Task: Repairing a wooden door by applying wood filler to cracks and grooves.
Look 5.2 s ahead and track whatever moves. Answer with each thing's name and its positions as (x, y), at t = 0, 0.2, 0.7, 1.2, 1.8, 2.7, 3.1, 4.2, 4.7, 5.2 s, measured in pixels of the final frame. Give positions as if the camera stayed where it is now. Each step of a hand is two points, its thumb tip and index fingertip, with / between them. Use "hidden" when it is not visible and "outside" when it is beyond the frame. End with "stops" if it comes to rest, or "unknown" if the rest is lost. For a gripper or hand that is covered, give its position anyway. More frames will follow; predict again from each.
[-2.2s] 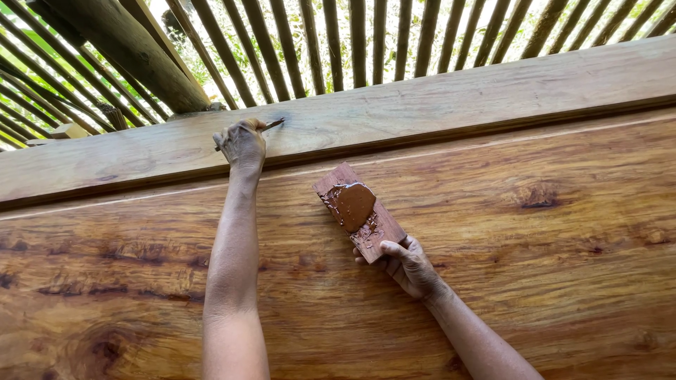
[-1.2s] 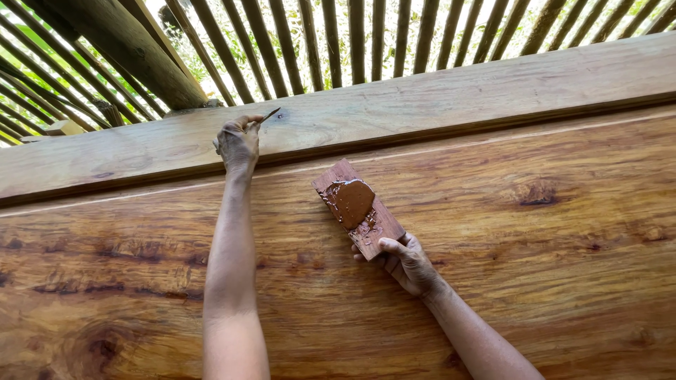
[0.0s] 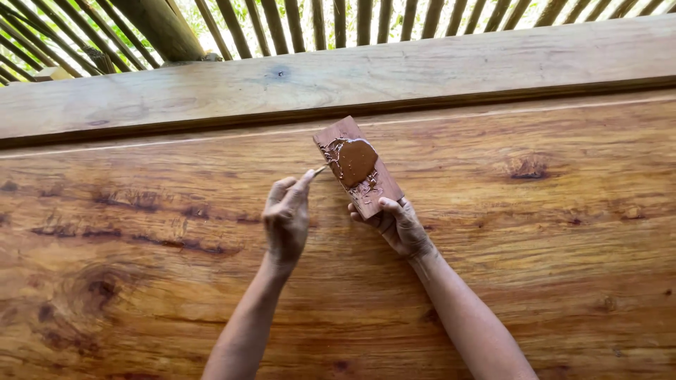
wooden block with brown filler: (357, 167) (359, 165) (361, 166) (361, 166) (358, 168) (359, 169) (360, 169) (362, 166) (350, 196) outside
thin wooden applicator stick: (305, 179) (329, 188) (277, 172) (252, 83) (259, 85) (254, 84) (259, 88) (262, 139) (280, 290) outside
left hand: (308, 185)/(314, 172) (327, 192)/(335, 183) (277, 177)/(276, 166) (259, 78)/(260, 77) (262, 82)/(265, 80) (258, 78)/(259, 77) (259, 83)/(258, 85) (260, 136)/(263, 137) unknown
right hand: (382, 202)/(377, 183) (384, 198)/(378, 181) (384, 199)/(379, 186) (386, 197)/(380, 178) (384, 200)/(377, 184) (383, 200)/(377, 188) (385, 201)/(377, 187) (386, 199)/(382, 185) (374, 232)/(366, 214) outside

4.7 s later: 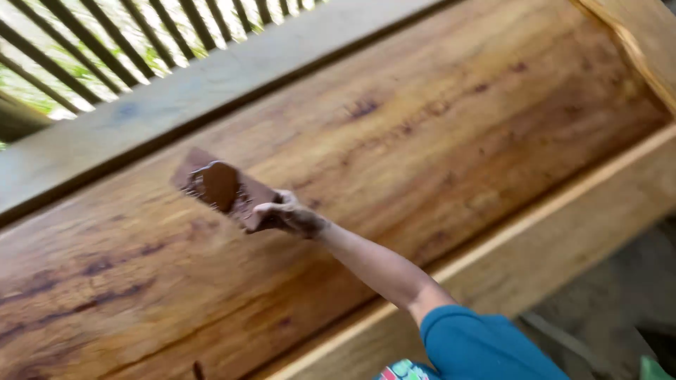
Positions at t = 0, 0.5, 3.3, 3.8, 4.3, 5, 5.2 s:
wooden block with brown filler: (225, 191) (338, 374) (399, 309) (305, 372) outside outside outside
thin wooden applicator stick: (196, 295) outside outside outside outside outside outside
right hand: (259, 211)/(249, 201) outside/(361, 369) (442, 343)/(414, 326) (355, 363)/(345, 377) outside (314, 366)/outside (310, 375)/outside

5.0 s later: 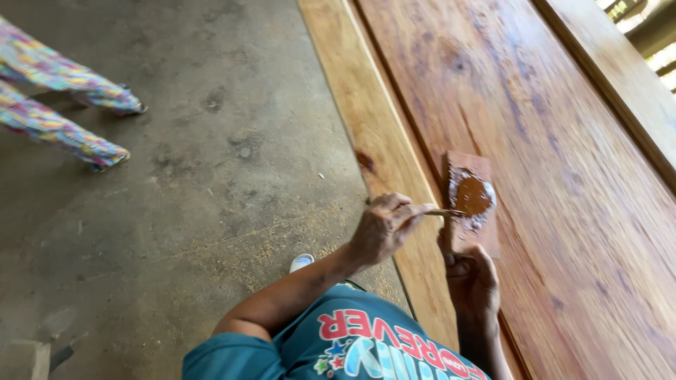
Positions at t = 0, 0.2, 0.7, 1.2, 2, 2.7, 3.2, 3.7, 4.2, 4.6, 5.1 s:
wooden block with brown filler: (471, 203) (476, 203) (488, 220) (470, 215) (477, 232) (579, 264) (564, 277) (525, 255) (483, 168) (352, 95) outside
thin wooden applicator stick: (431, 212) (447, 210) (461, 224) (429, 217) (411, 219) (334, 197) (258, 138) (315, 126) (330, 88) (306, 28) (297, 11)
left hand: (421, 216)/(430, 205) (431, 212)/(439, 201) (443, 226)/(456, 214) (422, 222)/(431, 214) (413, 223)/(415, 216) (328, 198)/(333, 200) (257, 136)/(266, 139) (307, 130)/(315, 130) (327, 89)/(330, 81) (298, 31)/(301, 25) (291, 12)/(298, 6)
right hand: (476, 251)/(462, 255) (484, 248)/(474, 251) (490, 265)/(481, 237) (473, 258)/(474, 278) (477, 280)/(478, 280) (568, 324)/(566, 305) (541, 302)/(582, 295) (527, 266)/(554, 261) (471, 185)/(494, 175) (318, 88)/(357, 118) outside/(390, 0)

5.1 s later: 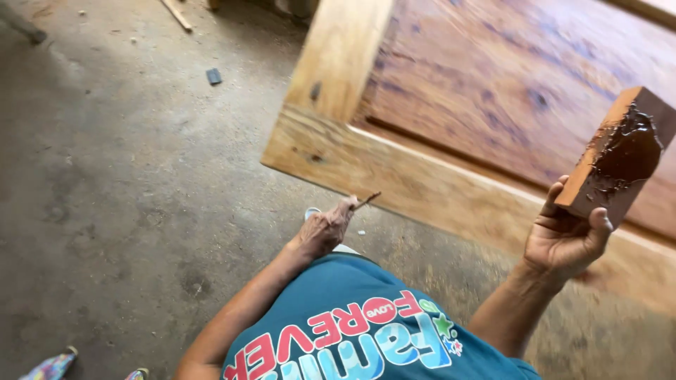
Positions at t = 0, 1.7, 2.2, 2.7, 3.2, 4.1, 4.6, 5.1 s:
wooden block with brown filler: (620, 156) hidden hidden hidden outside outside outside outside
thin wooden applicator stick: (355, 207) outside outside outside outside outside outside outside
left hand: (348, 213)/(349, 201) outside outside outside outside outside outside outside

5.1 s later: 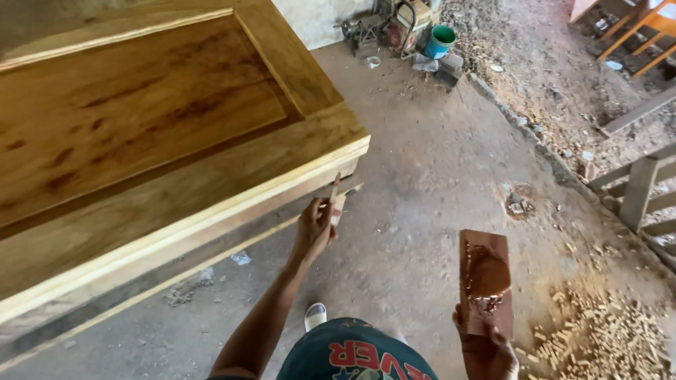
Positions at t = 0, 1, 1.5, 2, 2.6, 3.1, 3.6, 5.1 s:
wooden block with brown filler: (486, 283) (446, 41) (398, 2) outside outside outside outside outside
thin wooden applicator stick: (332, 202) (268, 84) (286, 70) (330, 39) (278, 9) (272, 3) outside (270, 0)
left hand: (330, 206)/(333, 207) (275, 81)/(274, 87) (289, 70)/(292, 77) (337, 41)/(331, 42) (280, 11)/(275, 7) (274, 5)/(271, 2) (285, 0)/outside (270, 3)/(268, 0)
right hand: outside/(477, 359) (470, 56)/(453, 47) (419, 8)/(403, 6) outside outside outside outside outside

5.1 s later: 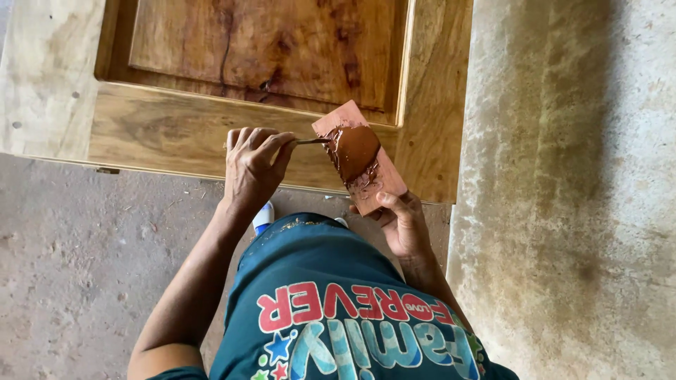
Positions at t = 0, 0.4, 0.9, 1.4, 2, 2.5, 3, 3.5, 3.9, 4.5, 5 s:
wooden block with brown filler: (359, 157) (346, 154) (339, 156) (343, 162) (356, 161) (355, 217) (350, 218) (347, 224) (343, 227) (331, 220) (329, 222)
thin wooden applicator stick: (298, 142) (291, 141) (288, 154) (306, 182) (230, 82) (252, 74) (253, 70) (257, 69) (257, 65) (264, 59) (269, 57)
left hand: (294, 140)/(294, 136) (288, 138)/(286, 135) (285, 153)/(284, 151) (295, 181)/(298, 179) (221, 84)/(224, 75) (243, 71)/(252, 67) (250, 68)/(254, 64) (253, 69)/(260, 67) (257, 68)/(261, 67) (265, 65)/(267, 63) (269, 58)/(270, 58)
right hand: (376, 194)/(376, 174) (365, 188)/(367, 174) (362, 182)/(359, 172) (365, 183)/(363, 182) (371, 194)/(366, 171) (351, 259)/(363, 236) (342, 260)/(355, 236) (336, 267)/(352, 243) (332, 269)/(349, 246) (314, 263)/(331, 237) (308, 264)/(327, 237)

